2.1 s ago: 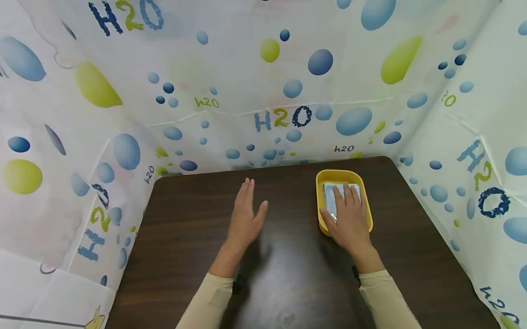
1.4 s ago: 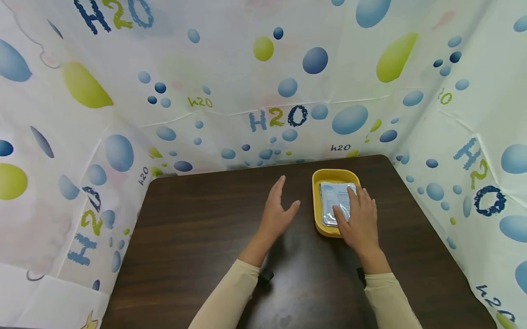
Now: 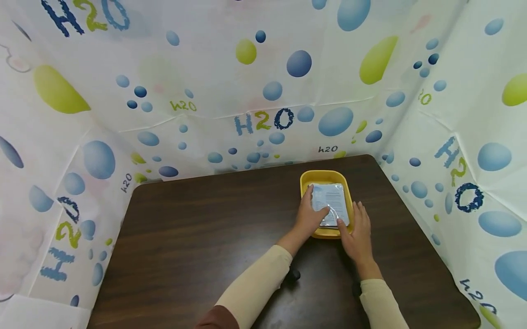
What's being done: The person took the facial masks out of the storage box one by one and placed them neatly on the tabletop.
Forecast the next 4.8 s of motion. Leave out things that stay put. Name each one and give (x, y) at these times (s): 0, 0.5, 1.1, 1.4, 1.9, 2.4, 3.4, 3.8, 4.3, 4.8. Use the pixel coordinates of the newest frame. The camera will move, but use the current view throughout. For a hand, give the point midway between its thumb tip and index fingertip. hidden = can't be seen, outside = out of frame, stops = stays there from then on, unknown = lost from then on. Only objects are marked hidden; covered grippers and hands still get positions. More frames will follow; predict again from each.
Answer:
pale blue facial mask packet with printed text: (329, 205) (329, 205) (329, 205) (329, 205) (329, 204) (329, 204) (328, 201) (327, 199) (320, 191) (304, 181)
left hand: (314, 196) (316, 199) (317, 201) (318, 201) (316, 199) (318, 199) (317, 201) (311, 200) (304, 192) (287, 184)

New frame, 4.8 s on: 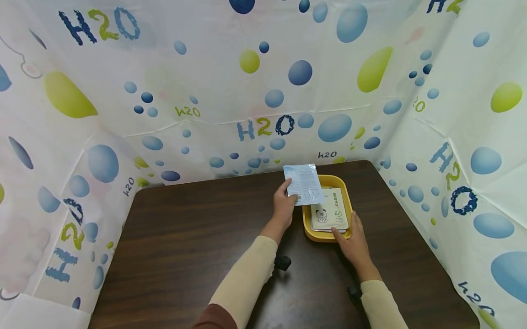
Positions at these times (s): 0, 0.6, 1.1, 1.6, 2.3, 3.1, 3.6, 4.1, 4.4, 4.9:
pale blue facial mask packet with printed text: (304, 185) (282, 185) (273, 195) (274, 199) stops
left hand: (288, 187) (266, 188) (259, 197) (261, 201) (264, 207) (264, 206) (262, 204) (262, 194) (265, 189) (275, 181)

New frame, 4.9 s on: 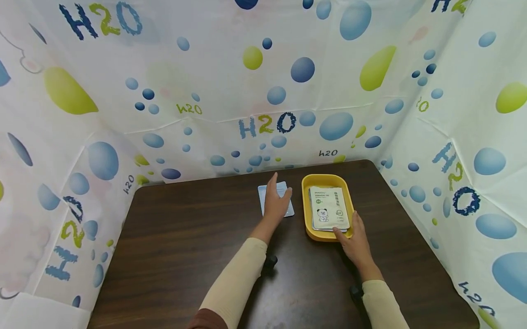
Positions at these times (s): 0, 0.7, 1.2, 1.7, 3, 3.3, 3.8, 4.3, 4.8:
cream facial mask packet with cartoon bear: (329, 207) (329, 207) (329, 207) (329, 207) (332, 206) (332, 205) (331, 203) (326, 196) (323, 191)
left hand: (277, 180) (296, 183) (307, 190) (315, 196) (323, 203) (324, 205) (321, 202) (317, 199) (313, 192)

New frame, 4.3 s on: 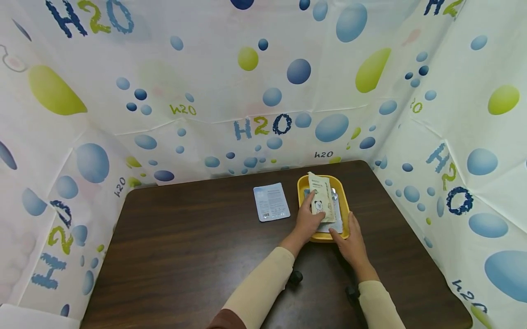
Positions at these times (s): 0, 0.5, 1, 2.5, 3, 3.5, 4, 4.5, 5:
cream facial mask packet with cartoon bear: (322, 197) (319, 192) (314, 186) (251, 176) (240, 189) (239, 205) stops
left hand: (314, 201) (309, 194) (302, 187) (238, 177) (226, 189) (226, 204) (226, 208) (226, 207) (223, 204)

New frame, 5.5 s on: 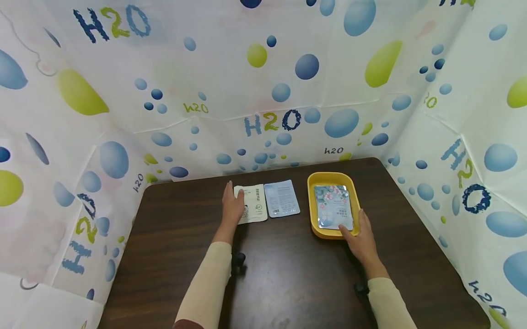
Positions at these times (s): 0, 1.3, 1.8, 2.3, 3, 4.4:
left hand: (230, 185) (270, 154) (290, 162) (305, 172) (317, 189) (327, 199)

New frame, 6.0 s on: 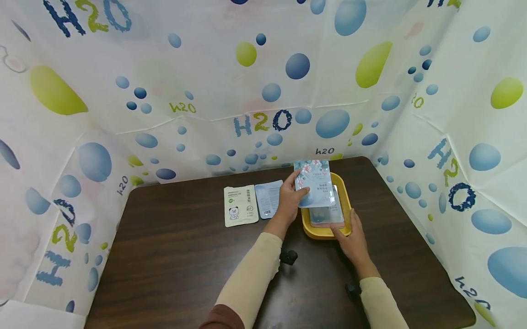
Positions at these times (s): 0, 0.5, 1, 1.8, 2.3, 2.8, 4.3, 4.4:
blue floral facial mask packet: (314, 184) (290, 173) (262, 168) (222, 175) (203, 196) (205, 210) stops
left hand: (298, 178) (273, 170) (246, 166) (207, 172) (187, 192) (191, 205) (197, 205) (197, 203)

